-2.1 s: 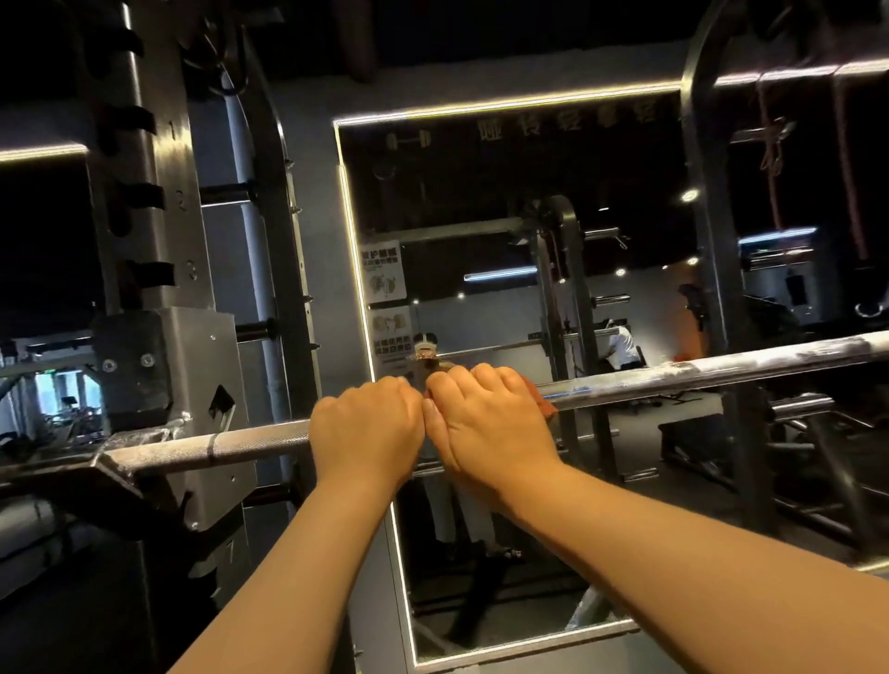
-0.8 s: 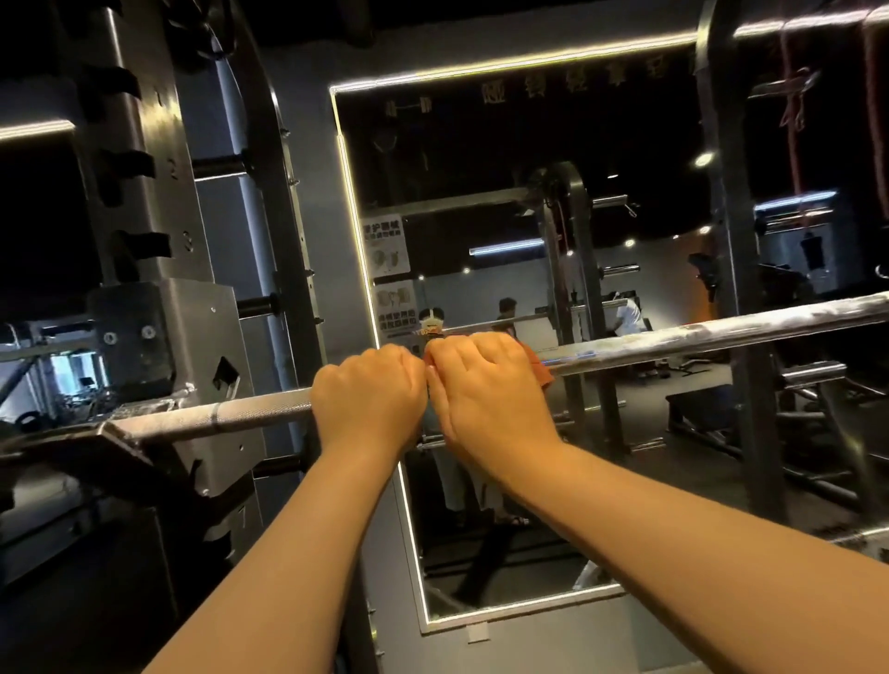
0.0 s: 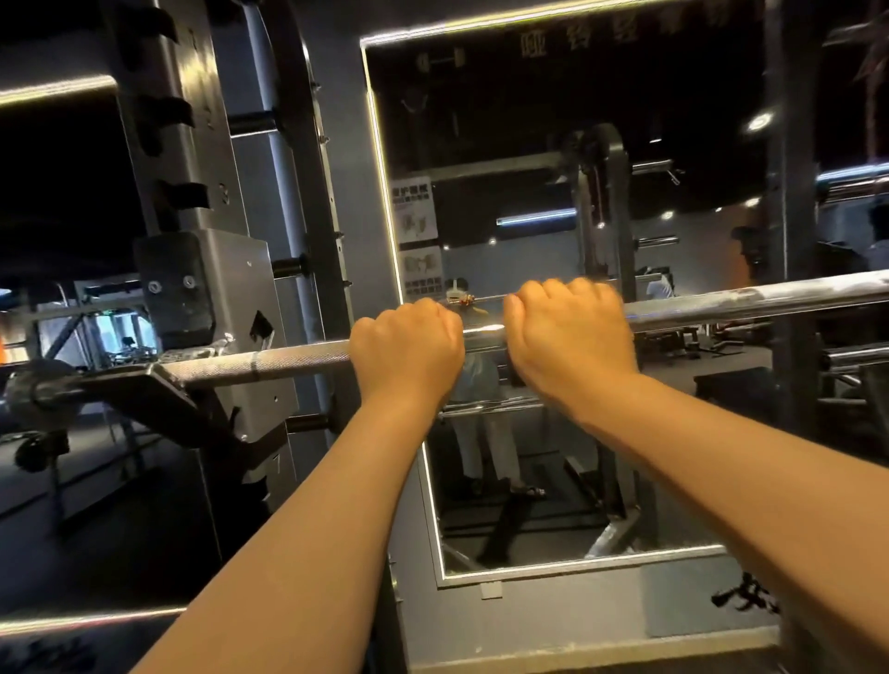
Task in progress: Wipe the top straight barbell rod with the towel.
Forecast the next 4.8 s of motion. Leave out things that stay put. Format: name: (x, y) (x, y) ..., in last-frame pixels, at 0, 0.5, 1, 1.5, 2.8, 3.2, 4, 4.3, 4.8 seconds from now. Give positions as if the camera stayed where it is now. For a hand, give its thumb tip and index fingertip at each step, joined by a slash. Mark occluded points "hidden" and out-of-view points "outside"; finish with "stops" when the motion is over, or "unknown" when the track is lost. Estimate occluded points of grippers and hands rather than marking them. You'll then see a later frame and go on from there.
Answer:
orange towel: (606, 289) (533, 349) (508, 359) (536, 347) (489, 356) (470, 349) (483, 327) (496, 352) (526, 365)
left hand: (438, 305)/(432, 344) (437, 307)/(430, 346) (435, 309)/(430, 346) (439, 311)/(432, 344) (445, 295)/(438, 319) (423, 311)/(412, 328) (426, 314)/(414, 341) (422, 314)/(413, 345) (461, 305)/(455, 318)
right hand: (511, 296)/(524, 314) (534, 296)/(551, 302) (496, 309)/(513, 307) (524, 301)/(540, 303) (488, 302)/(505, 318) (467, 317)/(489, 318) (494, 348)/(490, 311) (495, 291)/(511, 306) (519, 284)/(528, 296)

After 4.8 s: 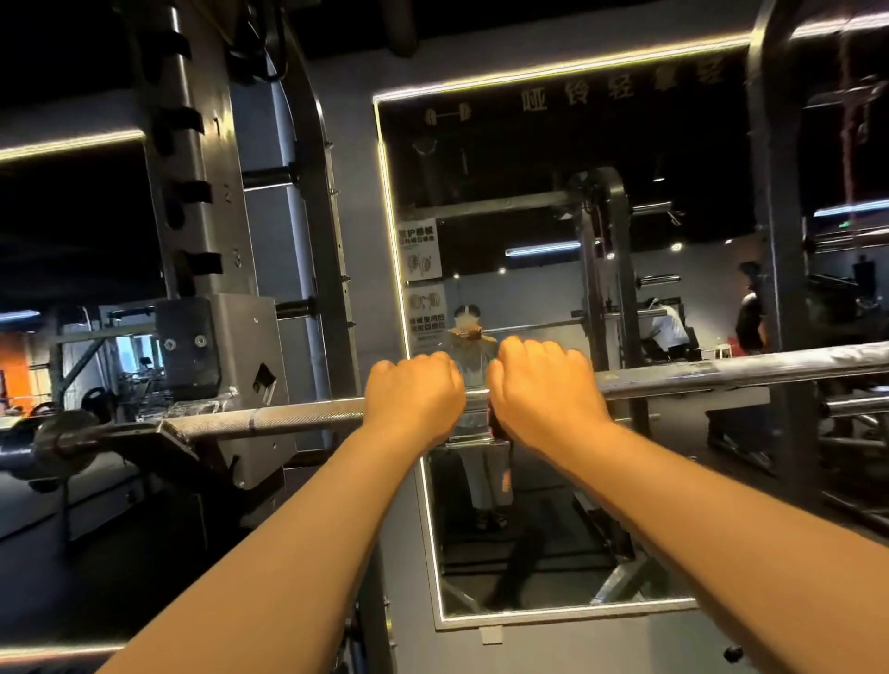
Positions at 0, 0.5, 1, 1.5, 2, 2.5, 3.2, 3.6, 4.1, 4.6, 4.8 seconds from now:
orange towel: (500, 428) (487, 420) (488, 420) (506, 405) (503, 399) (502, 393) (449, 403) (443, 409) (441, 421) (449, 397) (460, 414)
left hand: (442, 369)/(439, 379) (446, 368)/(436, 392) (445, 367)/(437, 393) (445, 368)/(439, 391) (444, 365)/(438, 391) (444, 368)/(436, 392) (415, 379)/(399, 402) (422, 387)/(404, 399) (417, 378)/(400, 396) (408, 372)/(402, 399) (409, 374)/(402, 408)
right hand: (494, 353)/(504, 363) (490, 369)/(499, 370) (484, 362)/(498, 373) (499, 370)/(518, 367) (515, 382)/(520, 360) (505, 370)/(527, 364) (455, 410)/(476, 389) (448, 389)/(463, 379) (439, 387)/(457, 382) (450, 390)/(467, 389) (460, 397)/(462, 377)

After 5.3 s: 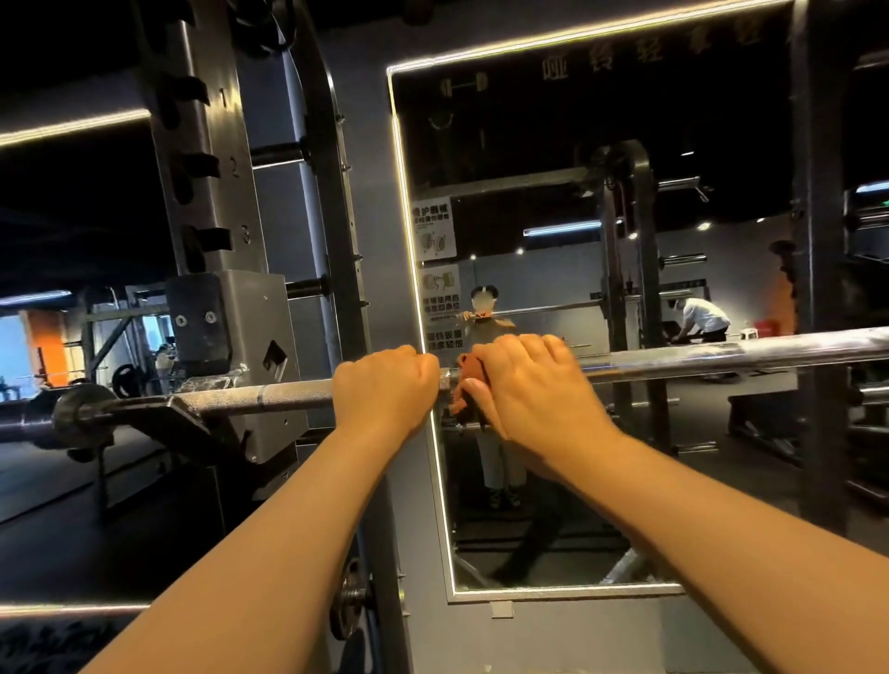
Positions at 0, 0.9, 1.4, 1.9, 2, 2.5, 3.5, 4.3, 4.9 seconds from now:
orange towel: (468, 384) (497, 396) (519, 372) (547, 363) (542, 371) (548, 416) (554, 402) (577, 401) (610, 384)
left hand: (419, 358)/(410, 383) (466, 344)/(457, 373) (462, 345)/(454, 379) (461, 347)/(454, 379) (461, 347)/(454, 378) (462, 346)/(453, 380) (481, 348)/(478, 370) (492, 349)/(484, 377) (491, 349)/(481, 377)
right hand: (466, 377)/(484, 369) (501, 352)/(520, 364) (522, 341)/(534, 343) (550, 340)/(565, 348) (555, 343)/(564, 357) (546, 346)/(561, 357) (563, 335)/(577, 354) (575, 365)/(583, 349) (596, 364)/(611, 342)

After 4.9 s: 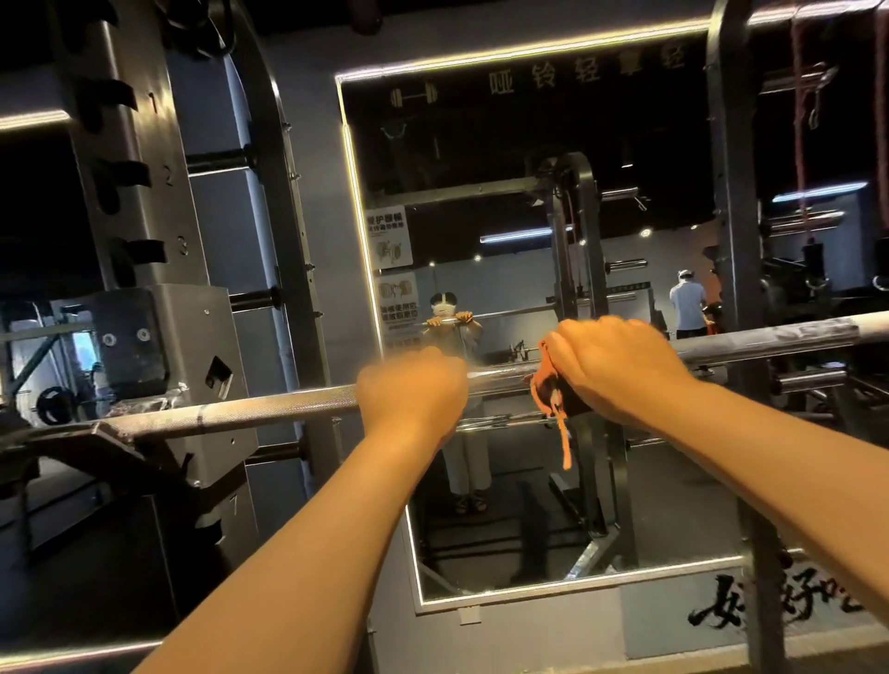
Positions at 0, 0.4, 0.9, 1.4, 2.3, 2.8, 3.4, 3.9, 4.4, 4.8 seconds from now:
left hand: (442, 357)/(433, 385) (444, 354)/(435, 385) (447, 356)/(437, 380) (481, 348)/(476, 373) (481, 347)/(474, 371) (480, 347)/(474, 372) (481, 349)/(473, 373) (476, 356)/(473, 370) (476, 354)/(470, 370) (476, 357)/(470, 362)
right hand: (542, 368)/(556, 346) (547, 371)/(550, 353) (546, 366)/(558, 355) (547, 375)/(554, 358) (547, 357)/(567, 342) (550, 362)/(561, 342) (562, 349)/(569, 353) (572, 340)/(578, 352) (576, 341)/(586, 356) (570, 358)/(581, 346)

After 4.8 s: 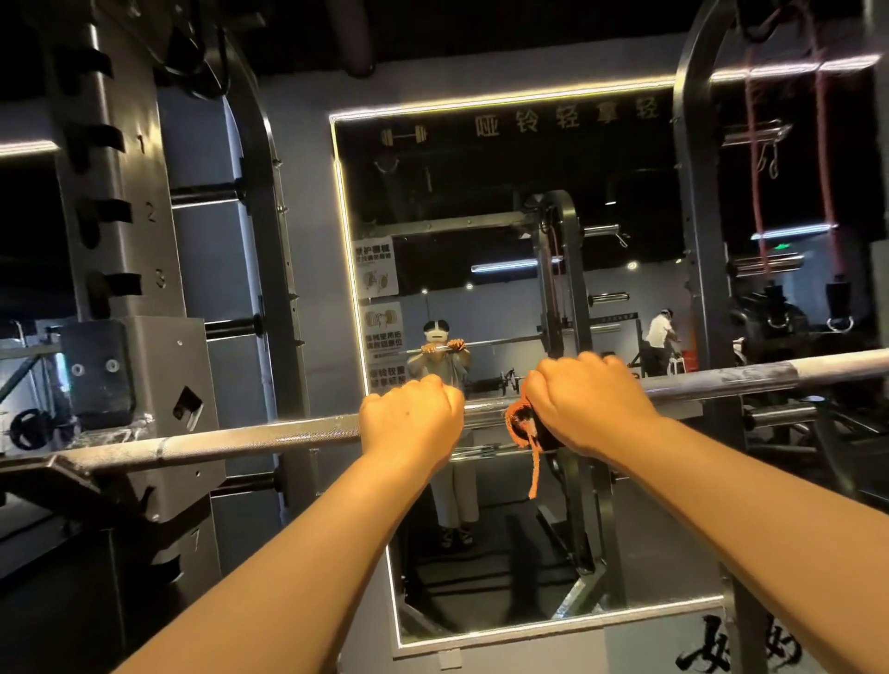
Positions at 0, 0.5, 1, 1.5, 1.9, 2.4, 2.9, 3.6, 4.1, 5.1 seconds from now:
orange towel: (528, 422) (534, 424) (536, 421) (546, 417) (555, 400) (556, 391) (554, 422) (560, 417) (572, 416) (591, 405)
left hand: (437, 394)/(433, 399) (500, 380)/(484, 384) (492, 395)/(488, 386) (488, 392)/(487, 387) (487, 399)/(489, 390) (496, 400)/(495, 389) (489, 389)/(484, 392) (496, 375)/(488, 402) (520, 381)/(510, 401) (518, 380)/(512, 395)
right hand: (527, 397)/(539, 385) (525, 375)/(539, 386) (527, 383)/(544, 381) (541, 375)/(551, 383) (541, 417)/(550, 382) (538, 406)/(544, 388) (554, 410)/(547, 388) (557, 374)/(573, 389) (579, 391)/(574, 382) (591, 425)/(593, 378)

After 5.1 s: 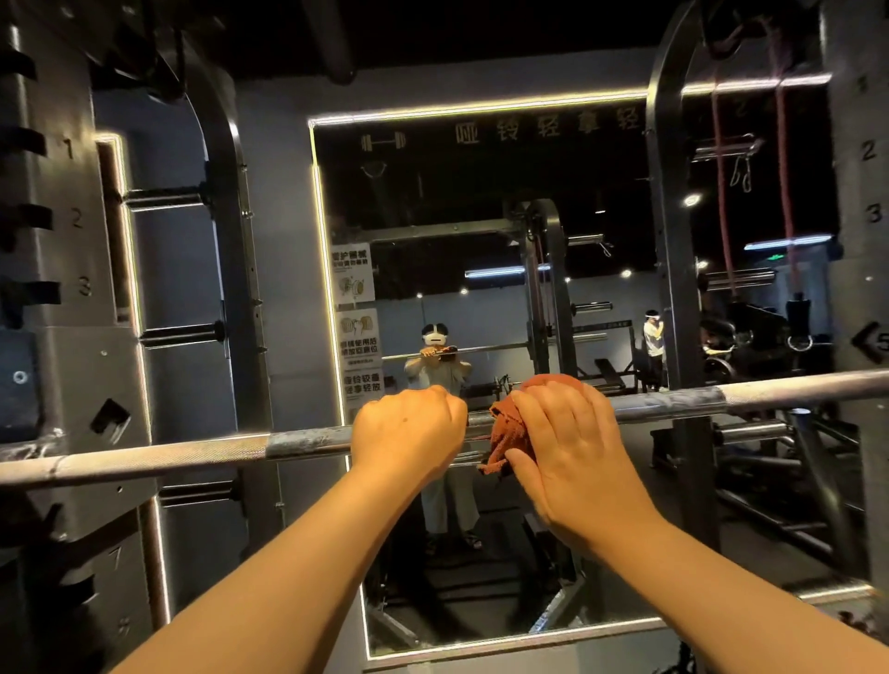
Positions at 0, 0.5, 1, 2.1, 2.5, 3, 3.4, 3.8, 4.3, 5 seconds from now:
orange towel: (514, 427) (511, 429) (506, 437) (540, 422) (545, 424) (552, 424) (561, 425) (541, 412) (509, 429) (442, 443)
left hand: (441, 399)/(438, 414) (446, 400)/(437, 415) (464, 394)/(455, 413) (467, 391)/(452, 409) (470, 395)/(450, 404) (469, 400)/(453, 399) (470, 396)/(450, 405) (465, 396)/(449, 404) (467, 401)/(452, 413) (367, 402)/(363, 438)
right hand: (511, 448)/(519, 398) (515, 442)/(525, 398) (509, 425)/(521, 407) (543, 435)/(548, 399) (554, 424)/(559, 402) (564, 416)/(567, 403) (576, 400)/(586, 408) (560, 396)/(570, 390) (523, 416)/(535, 398) (466, 430)/(478, 402)

